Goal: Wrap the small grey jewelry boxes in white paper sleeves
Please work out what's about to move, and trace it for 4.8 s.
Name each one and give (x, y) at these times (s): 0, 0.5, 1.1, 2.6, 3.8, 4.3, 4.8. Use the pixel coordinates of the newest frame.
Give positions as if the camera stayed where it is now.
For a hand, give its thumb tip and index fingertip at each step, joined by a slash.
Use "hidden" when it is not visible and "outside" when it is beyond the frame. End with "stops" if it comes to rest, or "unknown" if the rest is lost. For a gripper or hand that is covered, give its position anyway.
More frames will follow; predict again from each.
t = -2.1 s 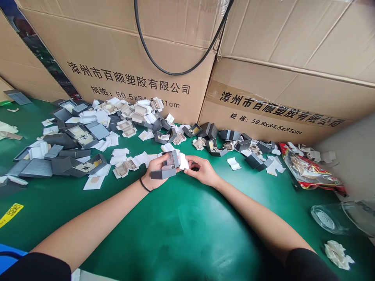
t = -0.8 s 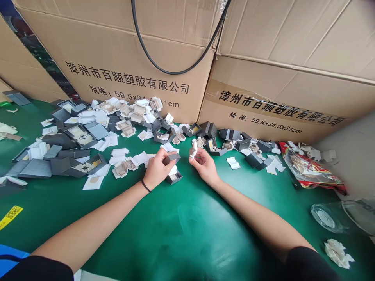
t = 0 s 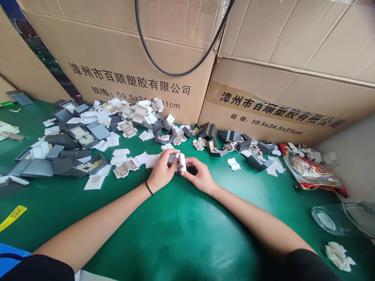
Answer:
left hand: (177, 159)/(179, 153) (178, 162)/(181, 154) (178, 161)/(181, 153) (184, 167)/(186, 157) (183, 164)/(188, 156) (184, 165)/(188, 155) (184, 167)/(190, 161)
right hand: (182, 173)/(182, 162) (183, 172)/(182, 164) (184, 172)/(181, 166) (183, 172)/(181, 165) (185, 171)/(184, 170) (184, 172)/(182, 162) (184, 172)/(183, 164)

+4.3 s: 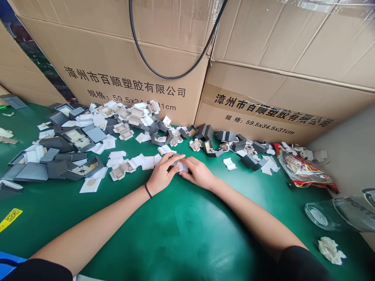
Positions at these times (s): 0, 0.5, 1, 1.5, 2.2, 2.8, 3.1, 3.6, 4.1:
left hand: (181, 166)/(184, 157) (180, 168)/(186, 162) (180, 167)/(186, 160) (180, 166)/(183, 153) (182, 170)/(183, 154) (184, 171)/(181, 154) (184, 174)/(182, 161) (178, 164)/(175, 151) (178, 164)/(174, 151)
right hand: (180, 173)/(178, 163) (180, 173)/(180, 165) (181, 174)/(178, 168) (181, 177)/(179, 175) (180, 176)/(179, 178) (183, 168)/(183, 168) (183, 166)/(183, 167) (181, 167)/(182, 165) (183, 166)/(183, 161)

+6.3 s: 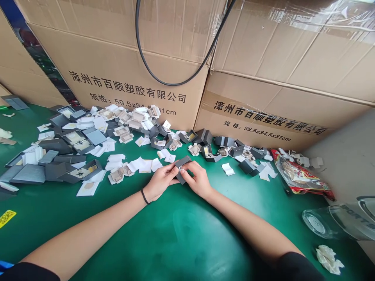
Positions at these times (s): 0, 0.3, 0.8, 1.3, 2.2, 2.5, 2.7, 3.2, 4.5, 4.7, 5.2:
small grey jewelry box: (183, 169) (182, 169) (181, 168) (174, 169) (180, 173) (179, 174) (179, 175) (181, 181) (177, 178) stops
white folded paper insert: (182, 169) (181, 170) (178, 170) (175, 171) (181, 175) (180, 175) (179, 176) (181, 181) (176, 185) (175, 186) (174, 188)
left hand: (179, 167)/(184, 162) (179, 168)/(182, 161) (179, 169)/(182, 162) (179, 167)/(178, 158) (182, 171)/(183, 166) (181, 173)/(183, 168) (182, 174)/(183, 170) (183, 179)/(186, 176) (180, 174)/(181, 172) (180, 174)/(180, 174) (179, 176)/(178, 176)
right hand: (182, 171)/(181, 173) (183, 172)/(179, 170) (181, 178)/(177, 170) (183, 174)/(176, 174) (182, 170)/(186, 173) (182, 171)/(186, 176) (181, 172)/(184, 173) (181, 171)/(190, 176) (180, 175)/(182, 175) (180, 176)/(181, 174) (180, 179)/(181, 175)

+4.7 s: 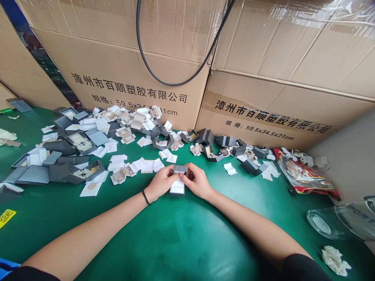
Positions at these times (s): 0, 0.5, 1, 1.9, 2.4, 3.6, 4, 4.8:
white folded paper insert: (178, 186) (176, 188) (181, 185) (179, 186) (183, 182) (183, 179) (181, 180) (179, 187)

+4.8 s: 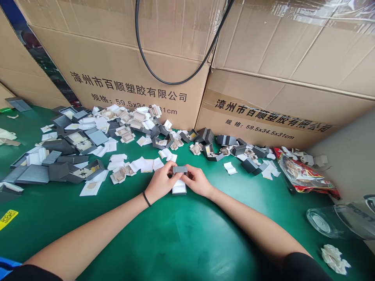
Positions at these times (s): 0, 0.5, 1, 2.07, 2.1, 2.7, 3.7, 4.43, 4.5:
small grey jewelry box: (179, 177) (179, 176) (177, 172) (181, 170) (181, 170) (199, 153) (209, 148) stops
white folded paper insert: (179, 186) (181, 183) (181, 178) hidden hidden hidden hidden hidden hidden
left hand: (182, 172)/(179, 171) (177, 171)/(177, 170) (178, 169)/(175, 167) (183, 179)/(190, 168) (184, 179)/(190, 168) (202, 161)/(204, 152) (151, 161)/(148, 153) (139, 157)/(138, 150) (143, 159)/(143, 152)
right hand: (180, 174)/(181, 175) (180, 174)/(182, 176) (182, 170)/(185, 170) (182, 174)/(182, 173) (181, 175)/(182, 172) (200, 163)/(198, 143) (168, 168)/(168, 159) (169, 164)/(167, 152) (168, 166)/(164, 154)

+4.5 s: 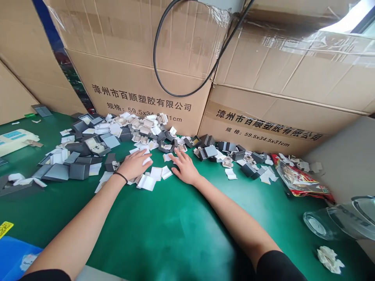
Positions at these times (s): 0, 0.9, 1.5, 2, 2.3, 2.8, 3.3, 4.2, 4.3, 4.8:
open grey jewelry box: hidden hidden (128, 162) (151, 162) (152, 165) (156, 166) (160, 166) (179, 165) (180, 165) (185, 164)
white folded paper insert: hidden hidden hidden hidden (179, 160) (178, 162) (180, 159) (192, 162) stops
left hand: (151, 161)/(151, 155) (115, 145)/(111, 144) (121, 143)/(114, 140) (149, 160)/(147, 152) (149, 170)/(152, 157) (157, 165)/(161, 153) (160, 157)/(163, 154) (179, 157)/(183, 154) (181, 161)/(184, 155) (184, 166)/(188, 160)
right hand: (173, 167)/(170, 157) (174, 167)/(171, 161) (174, 167)/(170, 164) (178, 163)/(175, 160) (178, 163)/(177, 159) (174, 167)/(176, 158) (184, 161)/(180, 157) (199, 158)/(197, 161) (200, 157)/(199, 162) (199, 159)/(196, 155)

